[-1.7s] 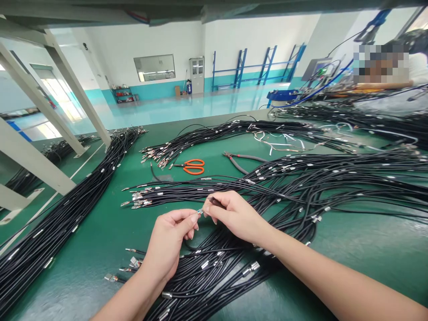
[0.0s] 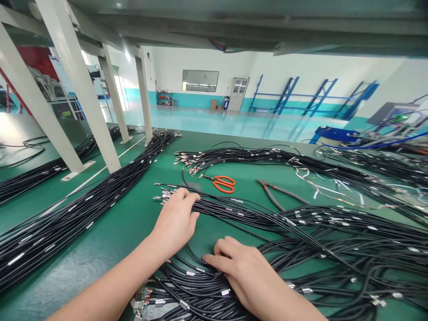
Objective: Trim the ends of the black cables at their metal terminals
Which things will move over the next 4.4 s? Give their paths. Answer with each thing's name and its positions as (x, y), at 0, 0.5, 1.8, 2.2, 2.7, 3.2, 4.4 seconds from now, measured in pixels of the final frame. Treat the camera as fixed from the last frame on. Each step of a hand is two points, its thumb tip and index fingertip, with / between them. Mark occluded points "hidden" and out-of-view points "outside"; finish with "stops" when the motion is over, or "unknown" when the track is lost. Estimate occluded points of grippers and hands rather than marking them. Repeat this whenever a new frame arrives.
small dark-handled pick tool: (206, 261) (230, 230) (267, 229) (262, 230) (259, 234) (256, 233) (252, 233)
black cable with metal terminal: hidden hidden (209, 260) (220, 260) (216, 262) (216, 265) (211, 265)
left hand: (196, 213)/(202, 203) (190, 265)/(197, 275) (226, 222)/(227, 235) (240, 244)/(236, 240) (234, 240)/(237, 251) (236, 240)/(230, 255) (233, 237)/(224, 251)
right hand: (225, 263)/(204, 264) (236, 228)/(231, 226) (245, 222)/(238, 220) (246, 225)/(249, 237) (240, 226)/(244, 237) (242, 227)/(249, 246) (240, 227)/(241, 244)

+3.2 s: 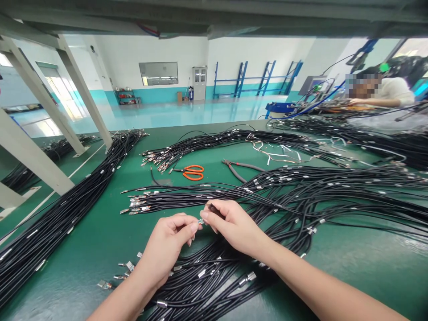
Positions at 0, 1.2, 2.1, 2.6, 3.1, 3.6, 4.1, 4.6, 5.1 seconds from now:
small dark-handled pick tool: (215, 211) (213, 212) (191, 262) (200, 204) (200, 202) (219, 195) (210, 205) (212, 210) (215, 205)
black cable with metal terminal: (184, 254) (180, 256) (164, 261) (170, 271) (166, 265) (179, 253) hidden hidden hidden
black cable with metal terminal: hidden hidden hidden hidden hidden (184, 208) (181, 201) (193, 233) (186, 233)
left hand: (200, 224)/(196, 240) (197, 222)/(190, 238) (165, 215)/(177, 219) (162, 260)/(164, 273) (178, 261)/(180, 254) (166, 195)/(171, 199) (158, 195)/(160, 190) (184, 207)/(191, 211) (196, 218)/(199, 217)
right hand: (203, 210)/(211, 225) (202, 211)/(206, 226) (202, 254)/(182, 266) (204, 201)/(198, 204) (202, 201)/(200, 204) (209, 194)/(210, 196) (209, 203)/(207, 206) (206, 209)/(200, 205) (202, 201)/(202, 213)

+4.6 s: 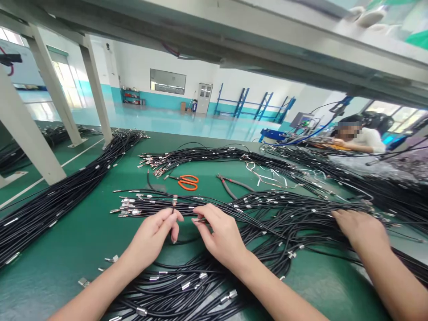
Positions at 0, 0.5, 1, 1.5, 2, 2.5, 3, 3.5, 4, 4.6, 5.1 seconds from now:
small dark-handled pick tool: (204, 222) (209, 217) (206, 220) (207, 219) (206, 220) (201, 210) (191, 222) (188, 224) stops
left hand: (179, 214)/(185, 220) (189, 227)/(191, 227) (191, 227)/(191, 232) (192, 229)/(190, 230) (188, 227)/(188, 227) (177, 224)/(183, 227) stops
right hand: (199, 220)/(193, 215) (197, 211)/(196, 223) (194, 217)/(197, 230) (196, 215)/(200, 230) (196, 216)/(202, 233) (205, 211)/(200, 211) (198, 222)/(195, 227) (195, 225)/(194, 229) (194, 226)/(193, 230) (194, 224)/(192, 230) (192, 223)/(188, 225)

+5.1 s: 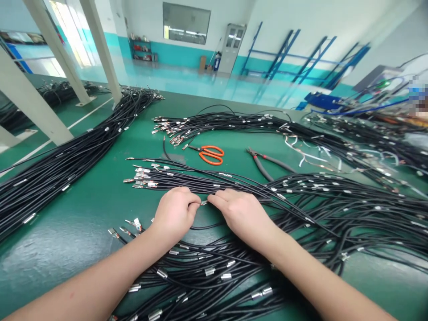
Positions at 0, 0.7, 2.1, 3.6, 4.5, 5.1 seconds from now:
small dark-handled pick tool: (209, 201) (213, 203) (211, 205) (228, 190) (248, 206) (246, 206)
black cable with metal terminal: (206, 226) (208, 227) (208, 227) (211, 226) (215, 235) (213, 236)
left hand: (196, 202)/(202, 207) (198, 201)/(204, 208) (200, 202)/(203, 209) (199, 202)/(205, 206) (217, 211)/(220, 212) (219, 213)/(222, 209)
right hand: (217, 204)/(211, 205) (222, 204)/(215, 205) (223, 207)/(214, 208) (232, 194)/(224, 192) (232, 206)/(233, 219) (231, 207)/(233, 219)

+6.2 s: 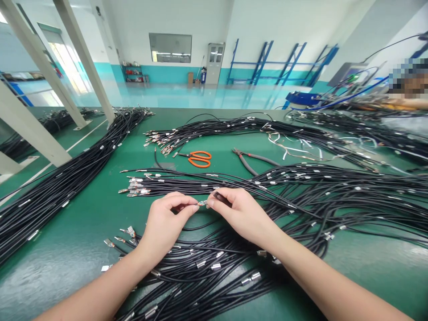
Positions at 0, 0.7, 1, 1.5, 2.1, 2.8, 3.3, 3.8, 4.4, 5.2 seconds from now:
small dark-handled pick tool: (221, 199) (206, 202) (203, 206) (201, 207) (200, 207) (200, 207) (222, 190) (225, 200) (224, 197) (228, 197)
black cable with metal terminal: (199, 227) (199, 233) (198, 234) (198, 234) (198, 236) (199, 234) (202, 229) (201, 228) (200, 231) (189, 221)
left hand: (197, 206)/(201, 206) (191, 208)/(196, 210) (191, 208)/(196, 209) (190, 207)/(196, 210) (190, 208)/(194, 211) (189, 207)/(194, 211) (194, 202)/(199, 206) (198, 205)/(204, 205) (200, 207)/(203, 207) (179, 188)/(174, 174)
right hand: (210, 199)/(214, 211) (212, 202)/(212, 205) (209, 205)/(208, 209) (208, 207)/(208, 210) (210, 208)/(208, 212) (206, 206)/(205, 211) (214, 192)/(214, 186) (212, 200)/(213, 212) (210, 198)/(214, 209) (214, 196)/(208, 198)

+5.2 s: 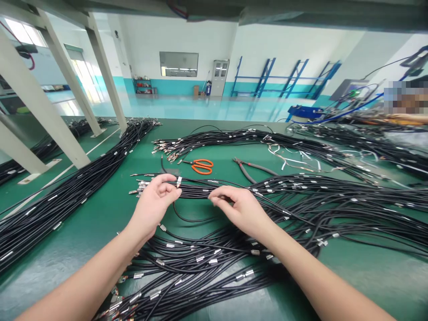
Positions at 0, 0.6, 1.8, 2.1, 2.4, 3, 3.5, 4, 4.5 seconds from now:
small dark-handled pick tool: (226, 200) (213, 230) (207, 202) (206, 202) (206, 202) (225, 205) (221, 204) stops
black cable with metal terminal: (191, 221) (185, 239) (184, 239) (184, 239) (184, 239) hidden hidden hidden hidden
black cable with metal terminal: hidden hidden (173, 197) (172, 196) (178, 178) (192, 208) (187, 210) stops
left hand: (184, 189)/(180, 178) (160, 220)/(158, 220) (136, 194)/(142, 192) (131, 192)/(133, 194) (136, 159)/(138, 163) (206, 210)/(206, 212) (201, 210)/(201, 211) (199, 209)/(202, 204) (199, 209)/(201, 207)
right hand: (213, 198)/(208, 200) (212, 234)/(212, 239) (215, 201)/(209, 203) (215, 201)/(209, 204) (215, 200)/(210, 205) (210, 202)/(209, 211) stops

